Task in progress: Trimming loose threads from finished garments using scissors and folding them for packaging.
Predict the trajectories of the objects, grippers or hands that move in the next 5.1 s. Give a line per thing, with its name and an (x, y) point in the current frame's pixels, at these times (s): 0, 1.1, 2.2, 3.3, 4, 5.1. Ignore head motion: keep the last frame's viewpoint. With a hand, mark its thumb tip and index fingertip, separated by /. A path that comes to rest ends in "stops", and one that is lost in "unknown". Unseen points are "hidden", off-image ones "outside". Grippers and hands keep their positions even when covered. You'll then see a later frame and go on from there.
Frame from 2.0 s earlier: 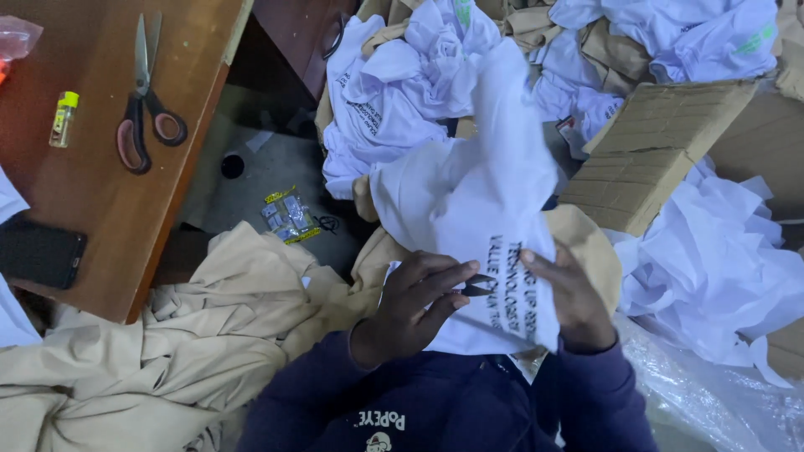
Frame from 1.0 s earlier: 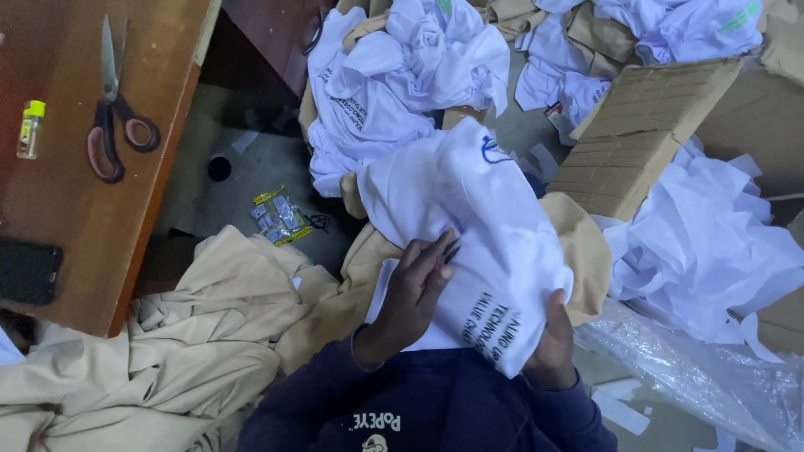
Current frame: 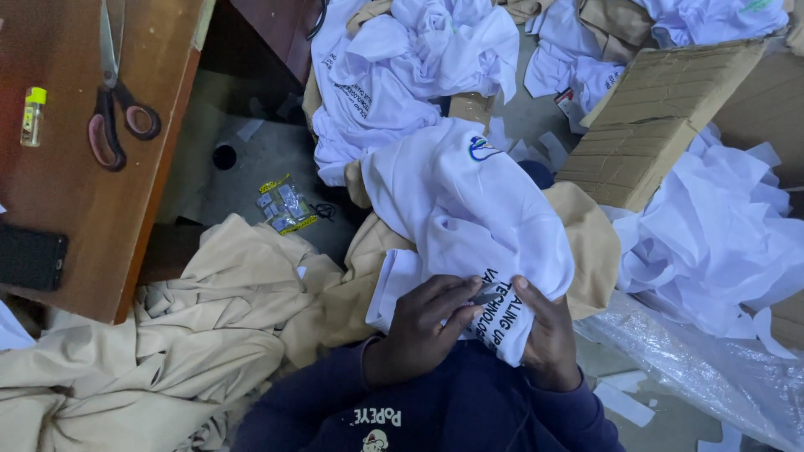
small thread snips: (477, 296) (474, 299) (474, 282) (475, 283) (479, 260) (495, 283)
left hand: (478, 313)/(480, 284) (476, 309)/(475, 280) (463, 290)/(478, 266) (466, 289)/(478, 271) (477, 272)/(486, 245) (487, 287)/(500, 267)
right hand: (522, 286)/(511, 258) (522, 294)/(503, 278) (514, 289)/(510, 258) (511, 296)/(509, 262) (541, 292)/(534, 294) (536, 277)/(517, 255)

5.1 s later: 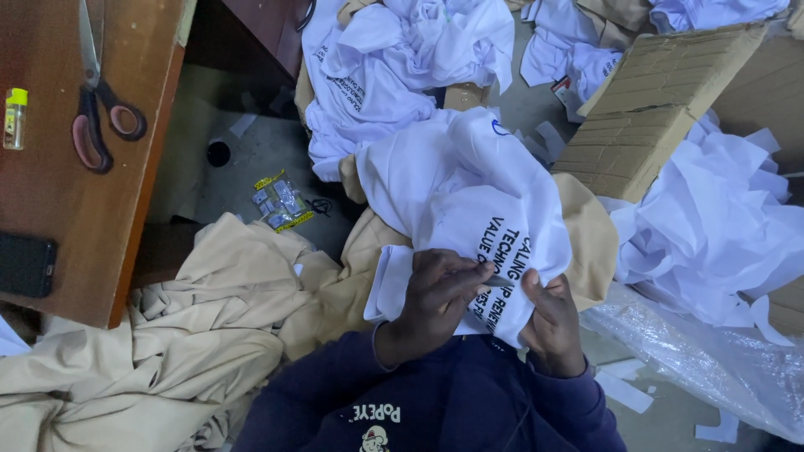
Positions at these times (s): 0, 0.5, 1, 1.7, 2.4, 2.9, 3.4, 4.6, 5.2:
right hand: (533, 273)/(514, 251) (529, 280)/(511, 258) (544, 258)/(515, 246) (534, 264)/(512, 253) (531, 282)/(515, 262) (545, 279)/(533, 266) (542, 279)/(533, 253) (534, 289)/(526, 260) (552, 265)/(537, 243)

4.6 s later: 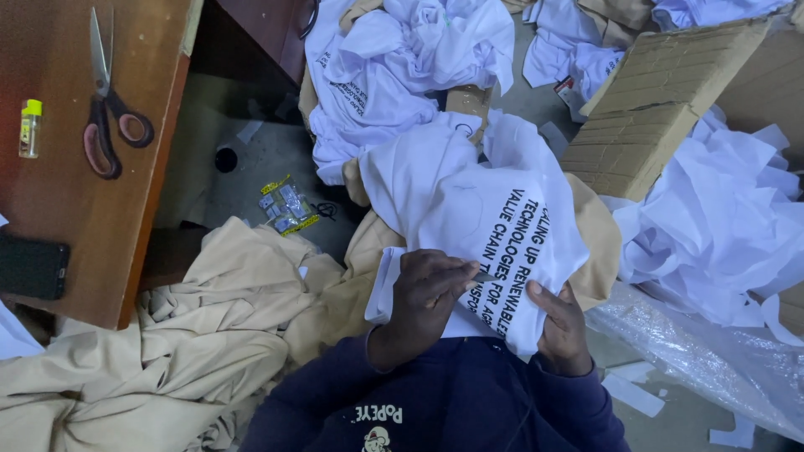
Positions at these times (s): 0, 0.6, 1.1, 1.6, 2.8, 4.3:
small thread snips: (477, 276) (477, 289) (478, 287) (481, 286) (493, 302) (490, 296)
left hand: (472, 283)/(479, 264) (474, 295)/(479, 271) (475, 294)/(480, 271) (474, 290)/(484, 277) (490, 308)/(497, 284) (485, 299)/(493, 287)
right hand: (533, 290)/(525, 261) (551, 266)/(536, 244) (551, 265)/(535, 244) (544, 267)/(525, 253) (556, 255)/(539, 242) (535, 259)/(521, 257)

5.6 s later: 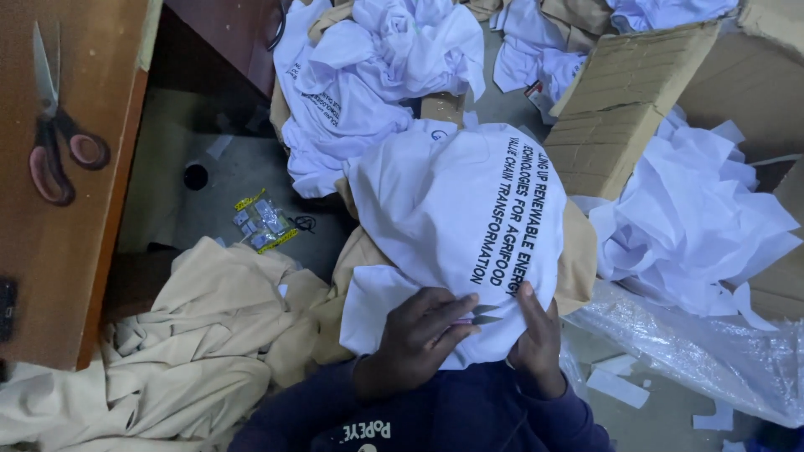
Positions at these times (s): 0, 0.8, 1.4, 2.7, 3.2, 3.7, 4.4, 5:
small thread snips: (475, 315) (474, 310) (471, 307) (468, 303) (451, 293) (443, 297) stops
left hand: (469, 327)/(472, 293) (469, 323)/(469, 295) (467, 321)/(467, 291) (460, 316)/(460, 296) (444, 310)/(446, 275) stops
right hand: (524, 301)/(520, 278) (518, 303)/(509, 282) (505, 319)/(509, 293) (503, 303)/(498, 270) (515, 329)/(508, 297) (517, 320)/(499, 268) (523, 326)/(508, 279) (518, 328)/(509, 287)

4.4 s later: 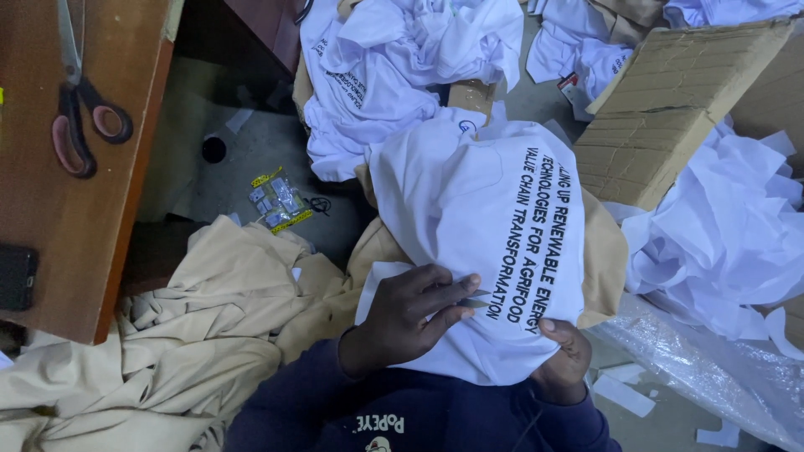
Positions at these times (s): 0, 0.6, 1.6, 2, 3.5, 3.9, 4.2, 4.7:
white shirt with black lettering: (480, 245) (477, 245) (474, 241) (476, 241) (463, 244) (472, 244) (468, 246) (457, 242)
small thread snips: (471, 299) (468, 298) (470, 290) (471, 295) (478, 295) (490, 338) (472, 333) (477, 282)
left hand: (468, 312)/(479, 280) (464, 313)/(476, 279) (467, 299)/(473, 277) (468, 307)/(477, 282) (460, 286)/(480, 270) (488, 348)/(522, 319) (469, 342)/(497, 336) (475, 248)/(493, 254)
right hand: (543, 332)/(531, 283) (537, 333)/(531, 291) (529, 343)/(538, 324) (529, 334)/(530, 320) (504, 346)/(484, 314) (556, 268)/(520, 254) (502, 301)/(489, 279) (465, 326)/(453, 291)

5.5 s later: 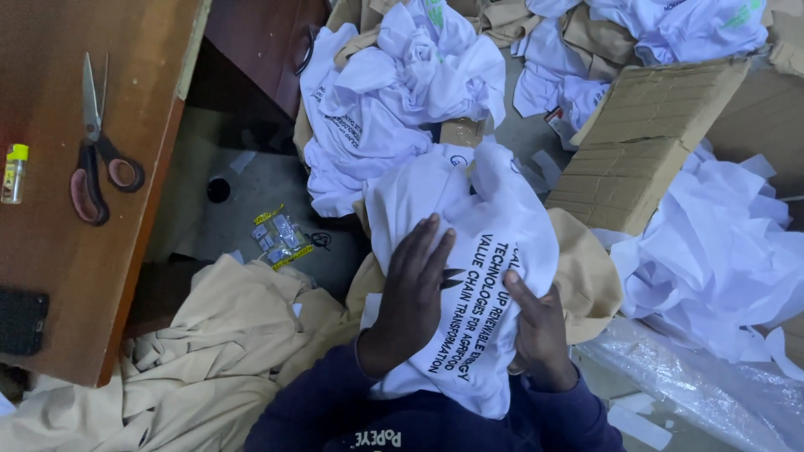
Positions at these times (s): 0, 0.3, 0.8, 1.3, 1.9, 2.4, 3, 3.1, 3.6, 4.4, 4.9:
small thread snips: (445, 279) (472, 297) (472, 298) (472, 297) (472, 297) (472, 295) (473, 305) (481, 306) (474, 297) (477, 308) (477, 308)
left hand: (440, 279)/(451, 236) (468, 313)/(476, 263) (464, 311)/(480, 277) (461, 307)/(476, 276) (465, 308)/(478, 275) (463, 301)/(479, 284) (468, 312)/(481, 280) (474, 318)/(486, 285) (472, 319)/(481, 273) (470, 321)/(482, 280) (466, 316)/(480, 292)
right hand: (510, 281)/(499, 267) (507, 297)/(496, 286) (515, 298)/(503, 277) (513, 298)/(501, 278) (512, 300)/(500, 282) (513, 299)/(498, 281) (526, 300)/(503, 289) (529, 301)/(503, 289) (504, 317)/(491, 308) (493, 327)/(493, 312) (492, 330)/(493, 313)

